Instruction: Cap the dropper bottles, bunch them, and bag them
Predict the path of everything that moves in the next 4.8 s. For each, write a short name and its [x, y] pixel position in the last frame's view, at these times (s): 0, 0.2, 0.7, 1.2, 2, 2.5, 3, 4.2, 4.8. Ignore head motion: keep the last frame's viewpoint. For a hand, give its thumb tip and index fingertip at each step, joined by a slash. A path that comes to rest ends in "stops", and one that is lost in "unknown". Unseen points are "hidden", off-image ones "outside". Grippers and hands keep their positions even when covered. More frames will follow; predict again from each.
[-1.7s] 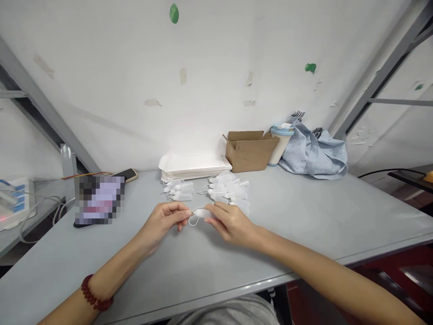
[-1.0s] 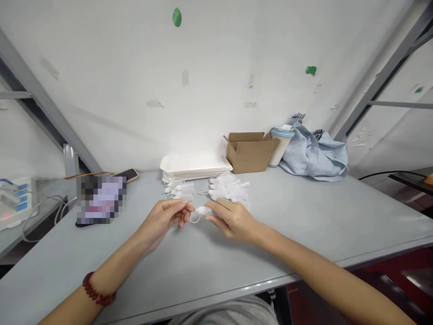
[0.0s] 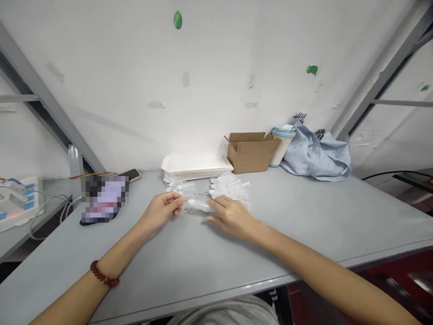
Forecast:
small white dropper bottle: [197, 205] [185, 193] [185, 192] hidden hidden hidden hidden hidden hidden
left hand: [188, 198]/[184, 206] [177, 189]/[172, 198] [178, 191]/[177, 190] [193, 204]/[191, 216] [194, 204]/[191, 216] [194, 204]/[190, 216] [197, 206]/[192, 219] [195, 203]/[195, 213] [197, 208]/[195, 214]
right hand: [205, 219]/[208, 207] [210, 215]/[207, 209] [212, 212]/[204, 207] [216, 204]/[207, 200] [212, 211]/[204, 206] [211, 211]/[204, 207] [211, 214]/[203, 210] stops

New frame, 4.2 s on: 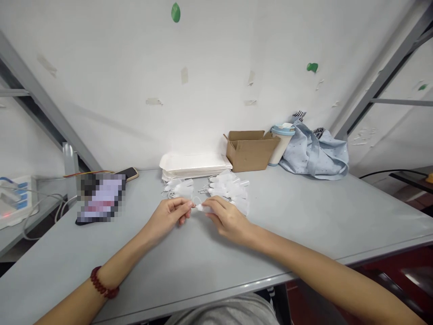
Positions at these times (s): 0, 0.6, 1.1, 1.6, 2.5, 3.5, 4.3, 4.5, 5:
small white dropper bottle: [203, 208] [203, 209] [203, 209] [204, 208] [181, 198] [187, 204] hidden hidden hidden
small white dropper bottle: hidden hidden hidden hidden [219, 195] [213, 188] [208, 197] stops
left hand: [194, 202]/[194, 212] [196, 206]/[194, 212] [197, 206]/[192, 216] [197, 205]/[193, 215] [174, 190]/[172, 187] [187, 196]/[187, 191] [194, 202]/[193, 206] [195, 205]/[196, 208] [195, 205]/[196, 210]
right hand: [210, 212]/[201, 207] [207, 214]/[203, 207] [211, 210]/[203, 211] [210, 211]/[206, 210] [221, 199]/[216, 193] [221, 190]/[216, 184] [216, 196]/[212, 191] stops

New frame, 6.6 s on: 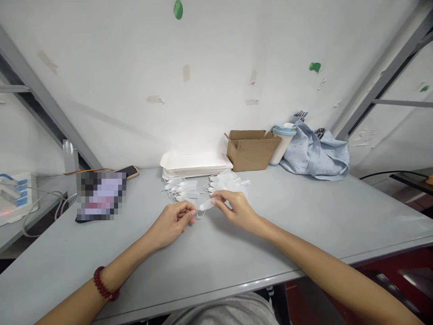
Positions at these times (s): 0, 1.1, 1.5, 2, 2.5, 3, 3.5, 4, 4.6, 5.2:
small white dropper bottle: [207, 205] [206, 207] [207, 204] [207, 204] [207, 210] [208, 202] [208, 202] [208, 208] [184, 188] [186, 187]
left hand: [197, 211]/[197, 217] [197, 213]/[197, 219] [198, 209]/[196, 219] [198, 208]/[195, 217] [198, 216]/[196, 225] [196, 206]/[196, 218] [196, 208]/[193, 218] [202, 216]/[199, 226] [174, 185]/[176, 188] [179, 190]/[176, 184]
right hand: [214, 200]/[210, 200] [212, 203]/[209, 204] [214, 199]/[210, 201] [214, 199]/[211, 203] [213, 203]/[211, 208] [216, 195]/[212, 200] [215, 195]/[211, 199] [213, 201]/[211, 205] [219, 207]/[213, 200] [225, 206]/[216, 197]

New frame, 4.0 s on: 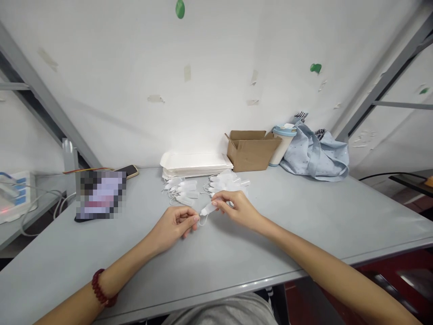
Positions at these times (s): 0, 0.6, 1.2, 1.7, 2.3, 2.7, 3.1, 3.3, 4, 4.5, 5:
small white dropper bottle: [208, 209] [184, 188] [186, 187] hidden hidden hidden hidden hidden hidden hidden hidden
small white dropper bottle: hidden hidden [217, 197] [213, 193] [211, 194] [210, 197] [210, 196] [210, 197] [209, 201] [209, 202] [206, 209]
left hand: [202, 216]/[199, 226] [174, 185]/[176, 188] [180, 190]/[176, 183] [187, 196]/[188, 194] [195, 201]/[195, 211] [198, 211]/[202, 211] [198, 206]/[198, 204] [198, 208]/[192, 202] [200, 211]/[194, 212] [198, 211]/[196, 215] [198, 217]/[198, 220]
right hand: [213, 201]/[211, 205] [219, 207]/[213, 200] [225, 206]/[216, 197] [222, 194]/[217, 191] [221, 191]/[217, 191] [219, 191]/[216, 192] [219, 191]/[216, 191] [219, 192]/[216, 193] [218, 195]/[215, 195] [217, 197]/[214, 199] [214, 205]/[210, 208]

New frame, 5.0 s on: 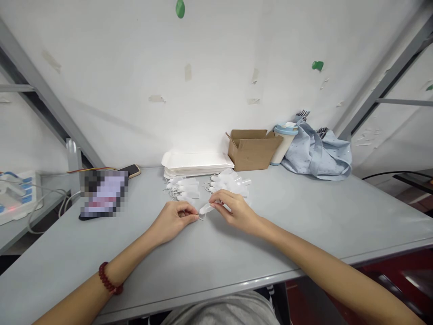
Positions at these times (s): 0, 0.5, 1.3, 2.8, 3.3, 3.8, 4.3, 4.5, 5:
small white dropper bottle: [207, 208] [207, 210] [211, 201] [206, 209] [209, 203] [190, 195] [182, 204] [182, 205] hidden
left hand: [199, 215]/[199, 219] [199, 218]/[199, 221] [201, 215]/[199, 214] [199, 214]/[198, 221] [201, 211]/[198, 219] [185, 193]/[180, 205] [177, 188]/[177, 193] [179, 187]/[178, 190] [189, 194]/[189, 198]
right hand: [215, 204]/[210, 207] [213, 205]/[209, 209] [217, 195]/[213, 197] [213, 203]/[210, 208] [215, 196]/[212, 200] [219, 194]/[214, 195] [219, 204]/[215, 198] [217, 205]/[214, 201] [218, 194]/[212, 191]

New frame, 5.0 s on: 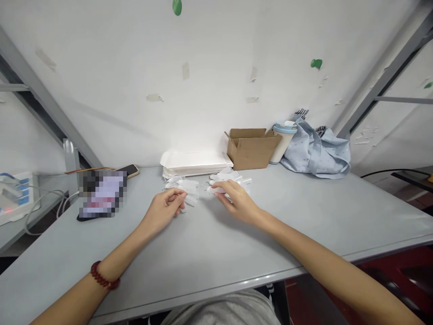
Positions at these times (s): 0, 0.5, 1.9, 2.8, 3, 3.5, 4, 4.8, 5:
small white dropper bottle: [216, 190] [214, 193] [212, 197] [209, 202] [209, 203] [208, 206] [209, 206] [193, 198] [185, 201]
left hand: [188, 194]/[188, 197] [197, 206]/[198, 206] [197, 205]/[199, 208] [198, 209]/[198, 214] [199, 211]/[200, 216] [199, 213]/[200, 219] [199, 215]/[200, 221] [182, 189]/[181, 200] [179, 187]/[177, 199]
right hand: [217, 194]/[211, 190] [217, 198]/[215, 190] [215, 199]/[213, 193] [212, 203]/[208, 201] [212, 205]/[208, 202] [211, 207]/[207, 204] [212, 208]/[208, 205] [215, 202]/[212, 193] [219, 202]/[215, 194]

